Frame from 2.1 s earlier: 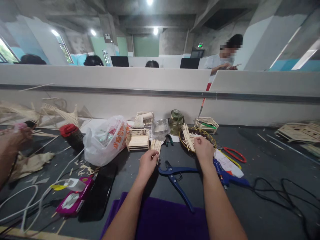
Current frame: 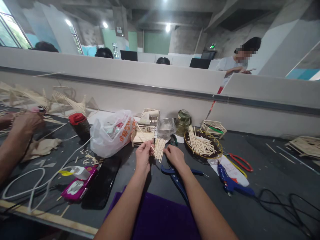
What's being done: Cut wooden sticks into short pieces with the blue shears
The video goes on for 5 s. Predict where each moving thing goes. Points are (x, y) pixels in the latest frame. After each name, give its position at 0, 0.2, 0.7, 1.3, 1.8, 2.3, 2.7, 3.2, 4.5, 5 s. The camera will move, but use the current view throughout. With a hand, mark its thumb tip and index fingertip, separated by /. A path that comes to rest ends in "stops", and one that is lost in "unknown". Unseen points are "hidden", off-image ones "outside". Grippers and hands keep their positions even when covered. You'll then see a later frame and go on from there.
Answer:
short wooden stick: (151, 147) (152, 147) (150, 138) (156, 147) (156, 146) (164, 146) (163, 153) (163, 154) (166, 153) (165, 152)
thin wooden stick: (166, 155) (167, 156) (165, 155) (166, 155) (176, 148) (175, 167) (170, 153) (170, 146) (168, 149) (170, 145)
left hand: (152, 142)/(153, 142) (153, 142)/(154, 143) (156, 143)/(157, 144) (161, 145)/(161, 146) (160, 147)/(162, 147) (164, 152)/(171, 147) (170, 152)/(170, 145) (170, 153)/(172, 152) (172, 152)/(172, 151) (172, 151)/(172, 151)
right hand: (165, 150)/(167, 152) (166, 151)/(168, 152) (165, 151)/(168, 152) (167, 150)/(168, 152) (175, 146)/(174, 146) (172, 159)/(169, 161) (174, 152)/(170, 154) (169, 157)/(167, 160) (167, 160)/(165, 161) (180, 193)/(179, 168)

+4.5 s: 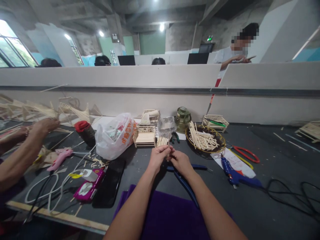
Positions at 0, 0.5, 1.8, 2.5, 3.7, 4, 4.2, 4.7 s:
blue shears: (178, 177) (180, 174) (181, 153) (177, 153) stops
left hand: (172, 149)/(173, 148) (172, 149)/(173, 149) (166, 151)/(170, 153) (163, 154)/(168, 156) (164, 156)/(166, 162) (165, 155)/(166, 160) (165, 155)/(167, 159) (166, 154)/(169, 157)
right hand: (170, 157)/(168, 159) (184, 188)/(182, 165) (187, 163)/(183, 148) (180, 162)/(177, 149) (175, 161)/(177, 160) stops

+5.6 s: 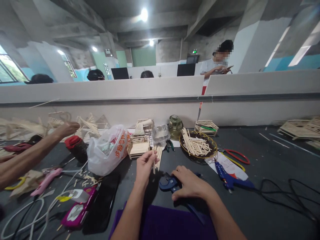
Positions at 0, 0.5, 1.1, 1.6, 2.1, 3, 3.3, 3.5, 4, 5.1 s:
short wooden stick: (153, 159) (159, 157) (149, 153) (149, 155) (150, 156) (150, 158) (147, 156) (155, 155) (140, 148) (152, 157)
thin wooden stick: (154, 165) (162, 166) (160, 160) hidden hidden hidden hidden hidden hidden hidden
thin wooden stick: hidden hidden hidden hidden hidden hidden (194, 144) (167, 143) (161, 160) (165, 157)
left hand: (157, 154)/(156, 152) (162, 156)/(161, 154) (152, 152)/(151, 151) (153, 153)/(153, 151) (155, 154)/(155, 152) (154, 158)/(155, 158) (153, 155)/(153, 154) (158, 155)/(159, 152) (147, 151)/(149, 152) (157, 156)/(157, 153)
right hand: (173, 196)/(172, 178) (165, 173)/(165, 176) (160, 163)/(159, 161) (175, 150)/(174, 148) (178, 151)/(178, 151) (195, 148)/(195, 150) (197, 148)/(197, 150) (173, 154)/(174, 158) (165, 159)/(165, 161) (169, 161)/(170, 159)

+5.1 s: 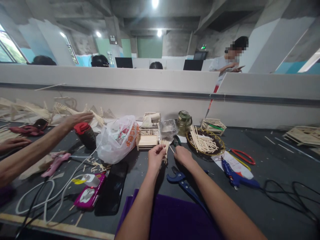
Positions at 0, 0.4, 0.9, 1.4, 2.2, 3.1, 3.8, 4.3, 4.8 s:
blue shears: (182, 183) (182, 183) (182, 183) (182, 183) (182, 183) (182, 183) (182, 183) (186, 179) (184, 155)
short wooden stick: (162, 150) (168, 153) (170, 154) (173, 156) (171, 154) (173, 152) (173, 152) (168, 147) hidden
thin wooden stick: (173, 151) (178, 151) (179, 151) (181, 150) (175, 149) (175, 149) (176, 146) (169, 140) (175, 141)
left hand: (168, 149)/(166, 147) (174, 154)/(176, 151) (175, 155)/(178, 152) (174, 150)/(172, 150) (177, 155)/(176, 153) (179, 153)/(178, 149) (179, 153)/(180, 153) (172, 149)/(173, 149) (168, 156)/(174, 149)
right hand: (176, 155)/(176, 153) (180, 154)/(179, 153) (179, 155)/(178, 156) (180, 152)/(179, 153) (177, 157)/(174, 159) (177, 161)/(174, 162) (181, 173)/(183, 165) (195, 186)/(190, 174) (187, 166)/(185, 151)

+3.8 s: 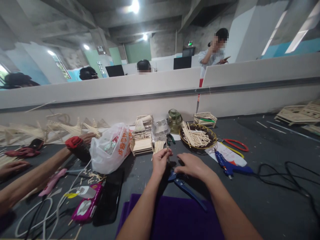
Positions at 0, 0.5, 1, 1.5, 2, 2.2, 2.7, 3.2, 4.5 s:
blue shears: (180, 181) (181, 176) (176, 153) (175, 157) (175, 158) (174, 158) (174, 158) (174, 156) (178, 177)
short wooden stick: (165, 152) (159, 148) hidden hidden hidden hidden hidden hidden (156, 155)
thin wooden stick: (166, 145) (159, 141) (166, 140) (171, 145) (175, 147) (175, 146) (173, 146) (172, 146) (159, 160)
left hand: (170, 152)/(172, 152) (163, 150)/(165, 149) (161, 156)/(166, 149) (161, 158)/(165, 157) (162, 160)/(168, 156) (162, 161)/(168, 158) (161, 161)/(166, 159) (161, 160)/(165, 159) (156, 147)/(155, 146)
right hand: (176, 172)/(177, 163) (189, 182)/(185, 171) (180, 163)/(176, 149) (179, 166)/(176, 152) (178, 165)/(178, 160) (177, 165)/(178, 161) (177, 164)/(178, 162) (177, 163)/(180, 161) (177, 159)/(176, 162)

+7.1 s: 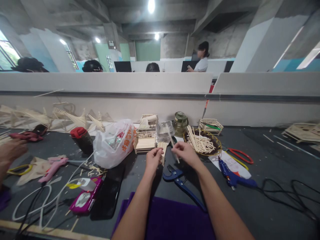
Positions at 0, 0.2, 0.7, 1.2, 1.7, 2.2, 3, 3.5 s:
short wooden stick: (158, 153) (158, 150) (153, 148) (156, 150) (163, 155) (164, 157) (168, 153) (166, 155)
thin wooden stick: (174, 146) (164, 160) (161, 159) (166, 152) (165, 147) (166, 147) (170, 152) (169, 159)
left hand: (163, 150)/(164, 149) (162, 148)/(162, 150) (156, 147)/(155, 147) (161, 149)/(160, 149) (167, 151)/(166, 150) (168, 150)/(168, 148) (173, 152)/(173, 149) (164, 147)/(162, 144)
right hand: (173, 149)/(175, 151) (164, 156)/(165, 159) (163, 154)/(165, 157) (167, 154)/(167, 155) (170, 158)/(166, 158) (170, 158)/(167, 160) (171, 158)/(170, 162) (171, 156)/(168, 160)

